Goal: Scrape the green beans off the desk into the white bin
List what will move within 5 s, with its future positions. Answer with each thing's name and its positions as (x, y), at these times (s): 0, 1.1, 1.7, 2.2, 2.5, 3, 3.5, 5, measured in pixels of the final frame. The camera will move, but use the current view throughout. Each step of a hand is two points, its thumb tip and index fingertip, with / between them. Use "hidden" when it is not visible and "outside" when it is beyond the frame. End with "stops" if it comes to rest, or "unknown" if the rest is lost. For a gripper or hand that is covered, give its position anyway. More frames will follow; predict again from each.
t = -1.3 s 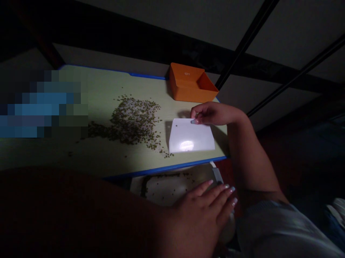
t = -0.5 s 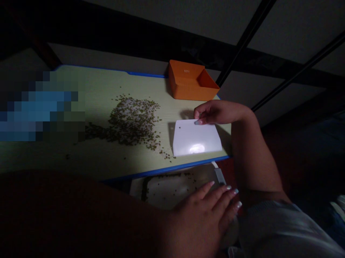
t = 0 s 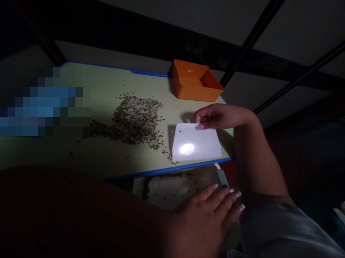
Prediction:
white plastic scraper: (196, 142) (197, 135) (199, 138) (198, 130) (198, 121) (201, 125) (203, 128) (199, 133)
right hand: (198, 131)/(202, 129) (204, 125)/(208, 124) (201, 128)/(208, 126) (203, 120)/(206, 119) (202, 112)/(206, 111) (203, 115)/(207, 115) (205, 116)/(208, 117) (203, 123)/(208, 121)

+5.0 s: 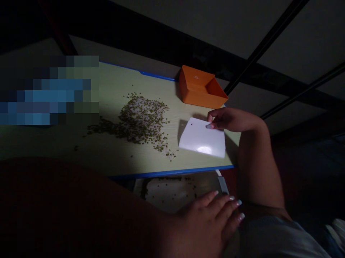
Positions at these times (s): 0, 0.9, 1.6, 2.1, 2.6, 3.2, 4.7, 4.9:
white plastic scraper: (203, 138) (200, 144) (202, 149) (203, 146) (201, 146) (199, 147) (198, 137) (196, 134)
right hand: (208, 129)/(212, 128) (203, 134)/(209, 133) (204, 137)/(209, 136) (205, 135)/(211, 135) (205, 135)/(209, 134) (203, 136)/(208, 135) (205, 127)/(209, 126) (203, 124)/(205, 124)

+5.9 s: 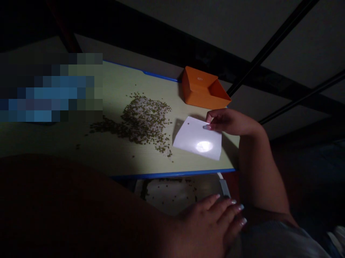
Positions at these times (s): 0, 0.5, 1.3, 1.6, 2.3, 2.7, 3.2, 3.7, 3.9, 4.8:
white plastic scraper: (198, 138) (213, 111) (197, 138) (197, 140) (200, 143) (199, 146) (199, 153) (193, 147) (191, 150) (196, 150)
right hand: (205, 130)/(210, 129) (222, 105)/(227, 106) (203, 129)/(205, 128) (203, 131)/(205, 130) (205, 134)/(207, 133) (205, 136)/(207, 135) (204, 143)/(206, 141) (202, 139)/(202, 136) (199, 140)/(200, 138) (203, 141)/(212, 137)

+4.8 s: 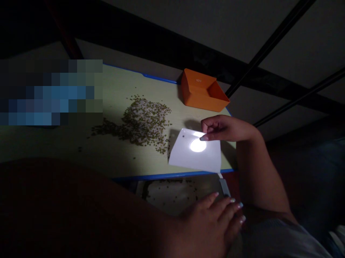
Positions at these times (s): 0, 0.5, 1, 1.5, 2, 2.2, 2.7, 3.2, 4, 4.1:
white plastic scraper: (196, 150) (202, 138) (208, 127) (205, 127) (207, 133) (208, 135) (208, 146) (206, 156) (193, 140) (194, 139)
right hand: (203, 142)/(211, 138) (208, 131)/(215, 129) (217, 120)/(223, 118) (211, 119)/(214, 118) (212, 123)/(214, 123) (212, 125)/(214, 125) (211, 136)/(214, 134) (208, 144)/(212, 140) (199, 133)/(204, 131) (200, 131)/(205, 129)

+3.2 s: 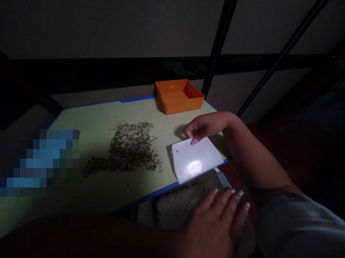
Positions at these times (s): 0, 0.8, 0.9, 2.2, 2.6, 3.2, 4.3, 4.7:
white plastic scraper: (196, 158) (178, 148) (179, 147) (190, 136) (190, 137) (189, 142) (185, 136) (191, 123)
right hand: (194, 146)/(197, 141) (181, 140)/(186, 135) (181, 137)/(187, 133) (190, 126)/(195, 124) (190, 128)/(195, 126) (189, 132)/(193, 130) (188, 126)/(193, 124) (199, 115)/(199, 115)

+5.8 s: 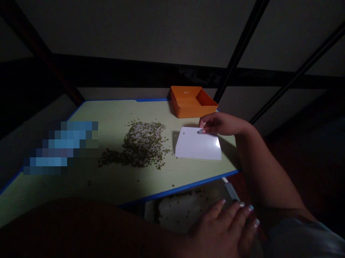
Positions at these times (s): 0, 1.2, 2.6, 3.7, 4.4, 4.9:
white plastic scraper: (198, 143) (194, 160) (194, 142) (194, 145) (197, 149) (196, 147)
right hand: (200, 133)/(203, 133) (195, 148)/(199, 146) (198, 133)/(200, 131) (196, 135)/(199, 134) stops

